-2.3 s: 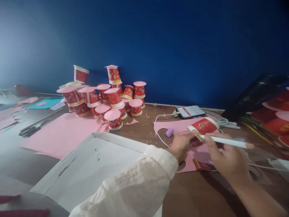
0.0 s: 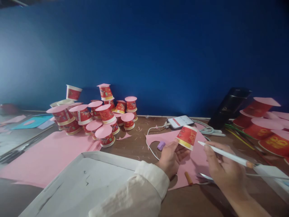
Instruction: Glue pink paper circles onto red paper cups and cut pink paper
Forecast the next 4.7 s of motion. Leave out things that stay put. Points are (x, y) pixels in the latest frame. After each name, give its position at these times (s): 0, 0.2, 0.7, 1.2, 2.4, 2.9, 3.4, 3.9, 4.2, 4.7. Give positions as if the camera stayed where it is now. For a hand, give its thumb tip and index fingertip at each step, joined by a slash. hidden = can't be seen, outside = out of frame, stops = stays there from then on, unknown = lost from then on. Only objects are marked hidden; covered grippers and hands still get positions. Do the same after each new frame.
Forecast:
white marker with orange end: (226, 154) (218, 154) (215, 153) (214, 152) (213, 152) (213, 151) (219, 153) (211, 152) stops
left hand: (179, 137)/(182, 139) (177, 138)/(182, 139) (177, 138)/(183, 140) (177, 139)/(183, 140) (178, 140)/(183, 141) (180, 138)/(184, 142) (179, 140)/(184, 141) (182, 141)/(188, 144) (183, 141)/(188, 144) (188, 140)/(189, 146)
right hand: (206, 146)/(204, 144) (201, 148)/(198, 146) (199, 147)/(196, 146) (198, 148)/(197, 146) (197, 148)/(196, 146) (198, 148)/(196, 146) (201, 147)/(199, 145) (196, 147)/(193, 144) (197, 147)/(196, 145) (195, 147)/(193, 143)

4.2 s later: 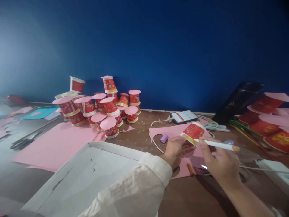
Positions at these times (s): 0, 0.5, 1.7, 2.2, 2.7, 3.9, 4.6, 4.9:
right hand: (201, 140)/(199, 139) (199, 140)/(197, 137) (202, 141)/(199, 140) (201, 135)/(203, 142) (201, 135)/(203, 138) (199, 137)/(200, 141) (202, 138)/(204, 143) (201, 138)/(203, 142)

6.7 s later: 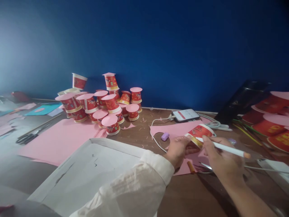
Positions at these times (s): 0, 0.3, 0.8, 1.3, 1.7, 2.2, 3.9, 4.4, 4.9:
red paper cup with yellow band: (200, 134) (194, 132) (191, 129) (192, 127) (194, 127) (198, 128) (196, 129) (193, 133) (190, 136)
white marker with orange end: (224, 148) (222, 148) (233, 151) (218, 143) (218, 144) (220, 144) (214, 145) (222, 142) (218, 142)
left hand: (194, 134)/(196, 139) (186, 132)/(191, 135) (180, 131)/(184, 130) (178, 130)/(182, 130) (181, 131)/(187, 131) (185, 130)/(191, 132) (195, 132)/(196, 131) (196, 132)/(194, 130) (192, 131)/(193, 130)
right hand: (203, 135)/(206, 141) (202, 136)/(204, 141) (211, 136)/(210, 139) (203, 134)/(204, 134) (198, 137)/(200, 136) (200, 138)/(205, 137) (193, 142)/(198, 140) (208, 132)/(207, 129) (208, 133)/(209, 128)

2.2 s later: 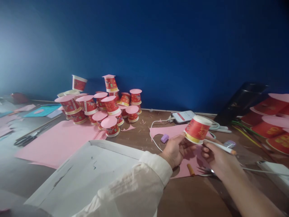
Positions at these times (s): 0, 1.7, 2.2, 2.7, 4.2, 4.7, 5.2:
red paper cup with yellow band: (198, 130) (196, 131) (192, 135) (189, 138) (186, 138) stops
white marker with orange end: (220, 146) (214, 147) (222, 144) (218, 144) (214, 151) stops
left hand: (185, 132)/(190, 134) (195, 134)/(195, 133) (195, 134)/(194, 132) (191, 133)/(192, 132) (193, 135)/(189, 133) stops
right hand: (200, 140)/(205, 139) (193, 144)/(197, 142) (208, 134)/(207, 131) (208, 135)/(208, 130) (201, 141)/(199, 139) (200, 142)/(198, 140) (199, 142)/(197, 141)

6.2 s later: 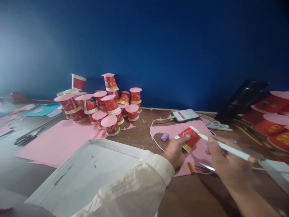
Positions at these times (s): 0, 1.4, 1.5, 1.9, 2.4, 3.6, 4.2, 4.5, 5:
white marker with orange end: (227, 148) (224, 146) (224, 146) (225, 147) (225, 146) (222, 147) (222, 148) (223, 150) (217, 148)
right hand: (209, 138)/(206, 138) (208, 137)/(205, 138) (208, 137)/(205, 137) (208, 138)/(206, 138) (208, 137)/(206, 138) (206, 139)/(204, 138) (205, 139)/(203, 139) (205, 141)/(202, 138) (202, 141)/(199, 137)

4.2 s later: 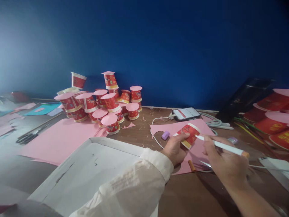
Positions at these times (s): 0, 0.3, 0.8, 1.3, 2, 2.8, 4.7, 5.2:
white marker with orange end: (223, 146) (223, 148) (218, 146) (218, 146) (219, 147) (221, 146) (228, 147) (227, 146)
left hand: (190, 134)/(189, 130) (190, 133)/(188, 130) (194, 134)/(191, 131) (195, 134)/(192, 132) (191, 134)/(190, 130) (189, 132)/(186, 128) (199, 141)/(191, 131) (199, 140)/(192, 131)

